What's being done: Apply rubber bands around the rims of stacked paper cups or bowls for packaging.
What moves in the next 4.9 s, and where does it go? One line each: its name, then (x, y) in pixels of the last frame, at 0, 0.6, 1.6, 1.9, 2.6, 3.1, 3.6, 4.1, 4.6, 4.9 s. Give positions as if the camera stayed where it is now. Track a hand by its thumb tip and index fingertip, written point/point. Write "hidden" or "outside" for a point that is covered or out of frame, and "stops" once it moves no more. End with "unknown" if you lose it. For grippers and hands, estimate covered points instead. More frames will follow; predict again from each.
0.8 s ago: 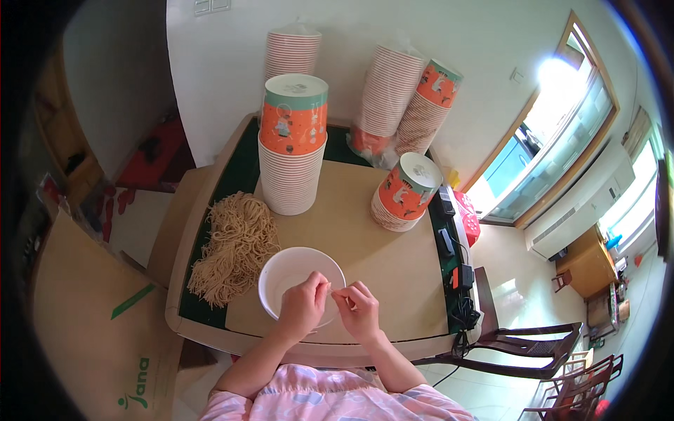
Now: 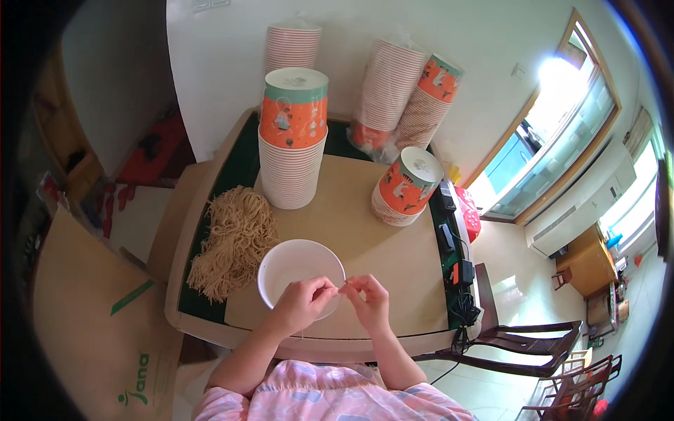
paper bucket with white interior: (300, 278) (317, 286) (368, 257) (368, 257) (368, 257) (348, 251) (360, 249) (354, 256) (343, 260) (336, 263)
tan twine string: (339, 292) (322, 274) (376, 307) (376, 297) (331, 298) (337, 297) (334, 291) (337, 293) (347, 294) (350, 288)
left hand: (333, 291)/(331, 293) (294, 272)/(299, 277) (365, 301)/(374, 287) (355, 302)/(356, 298) (316, 292)/(316, 282) (337, 285)/(343, 276) (334, 284)/(343, 276) (344, 283)/(348, 279) stops
right hand: (343, 288)/(345, 284) (358, 277)/(360, 276) (386, 305)/(384, 301) (408, 294)/(409, 290) (367, 293)/(365, 285) (350, 285)/(351, 285) (339, 282)/(339, 282) (346, 285)/(344, 285) (354, 291)/(350, 297) (358, 293)/(350, 290)

